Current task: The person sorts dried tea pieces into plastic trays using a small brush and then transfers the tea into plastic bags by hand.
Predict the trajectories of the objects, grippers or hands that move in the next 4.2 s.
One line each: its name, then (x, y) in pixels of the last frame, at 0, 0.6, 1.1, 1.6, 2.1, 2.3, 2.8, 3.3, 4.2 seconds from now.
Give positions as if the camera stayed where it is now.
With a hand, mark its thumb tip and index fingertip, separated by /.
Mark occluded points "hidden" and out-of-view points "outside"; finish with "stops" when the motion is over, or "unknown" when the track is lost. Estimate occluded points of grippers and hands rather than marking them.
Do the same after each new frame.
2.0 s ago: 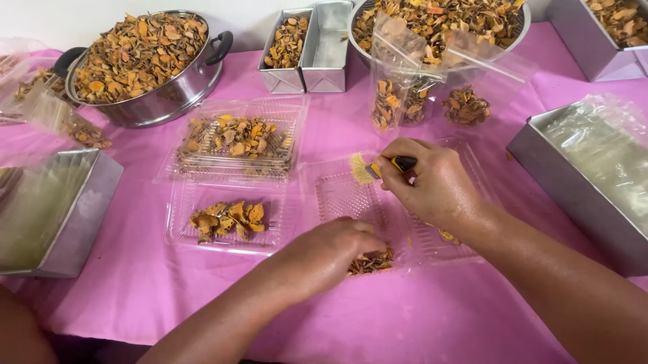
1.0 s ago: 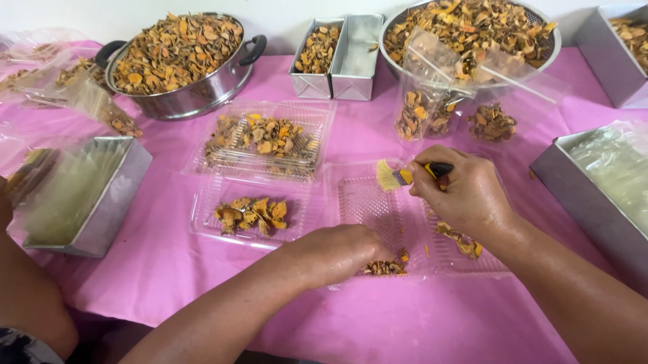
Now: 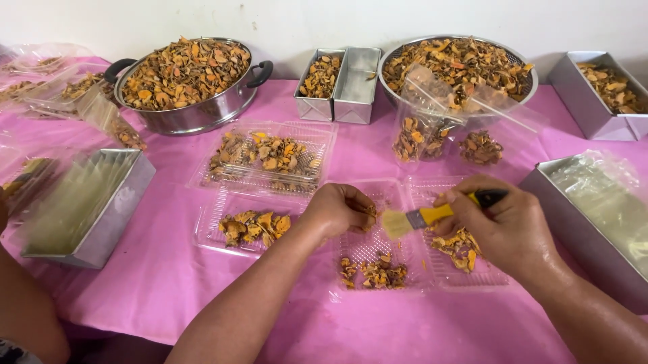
yellow brush with black handle tip: (441, 211) (435, 210) (447, 197) (431, 211) (445, 202) (437, 215) (426, 219) (516, 162) (441, 195)
pinch of dried tea pieces: (372, 212) (365, 201) (369, 210) (368, 206) (368, 211) (363, 204) (370, 207) (434, 204) hidden
left hand: (372, 223)/(373, 211) (368, 211)/(364, 201) (370, 213)/(367, 202) (369, 208)/(367, 199) (366, 208)/(368, 197) (358, 204)/(358, 193) (363, 205)/(365, 194) (433, 204)/(439, 199) (425, 308)/(426, 286)
right hand: (448, 196)/(445, 201) (442, 193)/(437, 200) (461, 184)/(452, 183) (443, 196)/(433, 201) (459, 192)/(442, 190) (448, 196)/(437, 203) (435, 205)/(426, 210) (538, 146)/(527, 151) (444, 199)/(437, 186)

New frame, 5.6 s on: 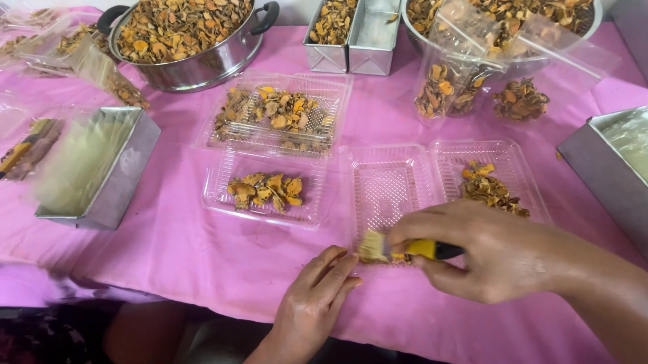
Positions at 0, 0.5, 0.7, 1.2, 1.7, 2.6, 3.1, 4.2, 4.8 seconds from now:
yellow brush with black handle tip: (413, 247) (441, 219) (451, 212) (504, 178) (504, 173) (486, 164) (484, 165) (478, 173) (494, 159)
pinch of dried tea pieces: hidden hidden hidden hidden hidden (397, 187) (392, 184) (384, 183) (387, 179)
left hand: (356, 279)/(354, 257) (357, 280)/(354, 261) (360, 282)/(353, 264) (407, 252)/(435, 249) (391, 243)/(412, 252) (394, 189)/(392, 183) (390, 187)/(390, 181) (388, 186)/(388, 176) (382, 181)/(382, 170)
right hand: (423, 262)/(386, 251) (451, 230)/(410, 179) (456, 213)/(433, 164) (524, 173)/(517, 120) (521, 167)/(508, 123) (504, 149)/(492, 157) (502, 145)/(483, 155) (492, 160)/(473, 161) (507, 147)/(491, 146)

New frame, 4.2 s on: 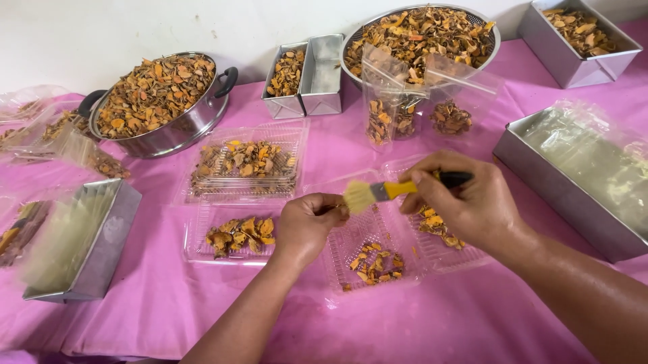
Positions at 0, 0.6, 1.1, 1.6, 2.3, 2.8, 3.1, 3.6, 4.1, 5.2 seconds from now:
yellow brush with black handle tip: (406, 188) (416, 174) (405, 187) (510, 105) (502, 112) (417, 176) (413, 178) (405, 179) stops
pinch of dried tea pieces: (343, 208) (347, 204) (340, 208) (413, 186) hidden hidden hidden hidden hidden hidden
left hand: (347, 211)/(347, 202) (342, 206)/(341, 197) (339, 205)/(339, 194) (414, 193)/(414, 185) (361, 196)/(363, 195) (348, 200)/(348, 206) (348, 202)/(354, 192) (374, 217)/(373, 216) (367, 223)/(381, 212) (350, 270)/(393, 266)
right hand: (413, 176)/(401, 179) (423, 163)/(411, 165) (414, 173)/(405, 178) (545, 77)/(538, 100) (525, 83)/(510, 102) (418, 163)/(415, 170) (414, 171)/(410, 176) (406, 172)/(400, 176) stops

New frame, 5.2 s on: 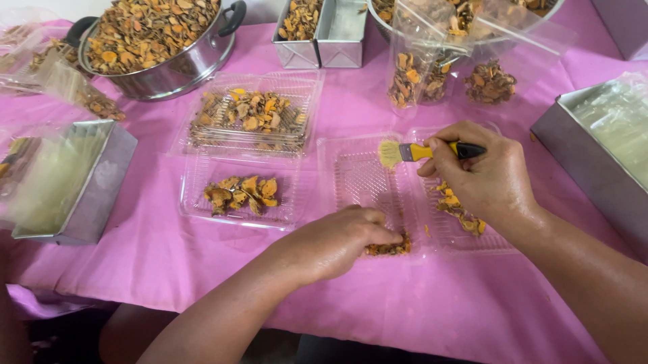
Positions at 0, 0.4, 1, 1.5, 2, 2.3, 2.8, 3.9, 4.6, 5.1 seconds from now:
yellow brush with black handle tip: (428, 152) (430, 152) (430, 151) (429, 152) (428, 153) (428, 153) (431, 151) (444, 142) (435, 152) (441, 156)
pinch of dried tea pieces: hidden hidden hidden hidden hidden hidden (377, 219) (361, 168) stops
left hand: (356, 243)/(404, 243) (360, 239)/(408, 234) (377, 247)/(388, 251) (351, 235)/(391, 231) (339, 223)/(391, 228) (359, 239)/(389, 242) (369, 222)/(386, 213) (357, 174)/(355, 161) (359, 178)/(358, 163) (352, 171)/(350, 160)
right hand: (431, 143)/(429, 149) (436, 145)/(428, 147) (434, 145)/(428, 146) (434, 145)/(426, 145) (434, 148)/(427, 148) (435, 147)/(428, 147) (439, 141)/(429, 142) (463, 134)/(456, 142) (457, 134)/(451, 145) (465, 131)/(458, 142)

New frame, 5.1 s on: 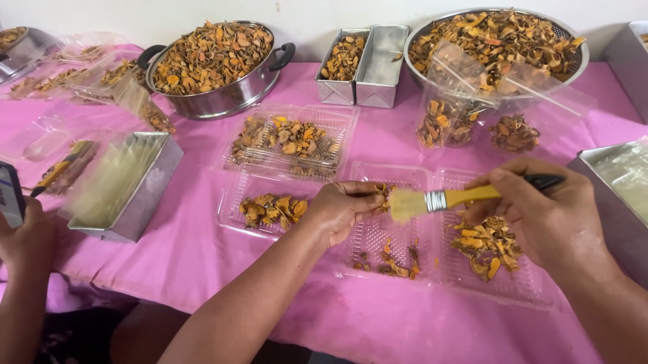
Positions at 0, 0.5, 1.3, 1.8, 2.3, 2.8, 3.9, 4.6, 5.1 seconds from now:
yellow brush with black handle tip: (470, 195) (461, 191) (540, 148) (518, 161) (430, 199) (410, 193) (439, 166) (445, 165) (439, 168)
pinch of dried tea pieces: (384, 198) (384, 202) (481, 204) hidden hidden hidden hidden hidden hidden
left hand: (380, 201)/(378, 191) (382, 204)/(380, 195) (472, 218)/(488, 193) (477, 237)/(479, 237) (368, 319)/(374, 299) (353, 286)/(360, 279) (363, 290)/(369, 282) (378, 202)/(377, 204) (385, 194)/(382, 198)
right hand: (493, 175)/(486, 184) (484, 171)/(476, 181) (575, 128)/(576, 141) (537, 141)/(535, 153) (433, 214)/(427, 201) (416, 207)/(407, 200) (444, 169)/(433, 160) (450, 169)/(439, 165) (445, 172)/(436, 171)

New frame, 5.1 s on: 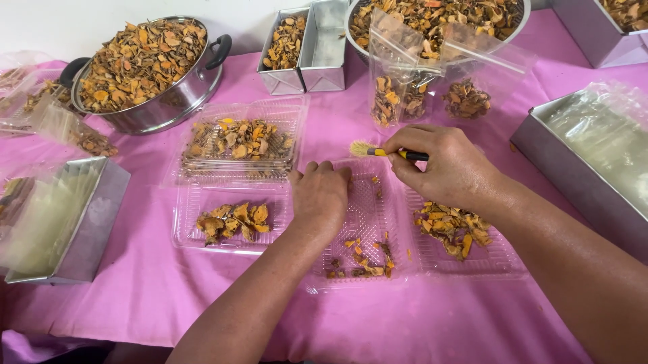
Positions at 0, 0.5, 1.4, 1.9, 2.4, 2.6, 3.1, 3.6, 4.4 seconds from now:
yellow brush with black handle tip: (389, 153) (389, 155) (381, 161) (382, 165) (376, 174) (378, 169) stops
left hand: (348, 183)/(347, 186) (345, 181)/(353, 188) (386, 203)/(385, 201) (381, 223)/(382, 224) (367, 282)/(379, 290) (362, 273)/(396, 265) (356, 285)/(386, 296) (345, 272)/(382, 275) (357, 277)/(370, 285)
right hand: (396, 156)/(386, 156) (395, 157)/(385, 158) (389, 166)/(378, 165) (386, 173)/(378, 169) (406, 205)/(383, 208) (408, 204)/(381, 203) (407, 204)/(393, 208) (407, 202)/(385, 202) (388, 200)/(385, 201)

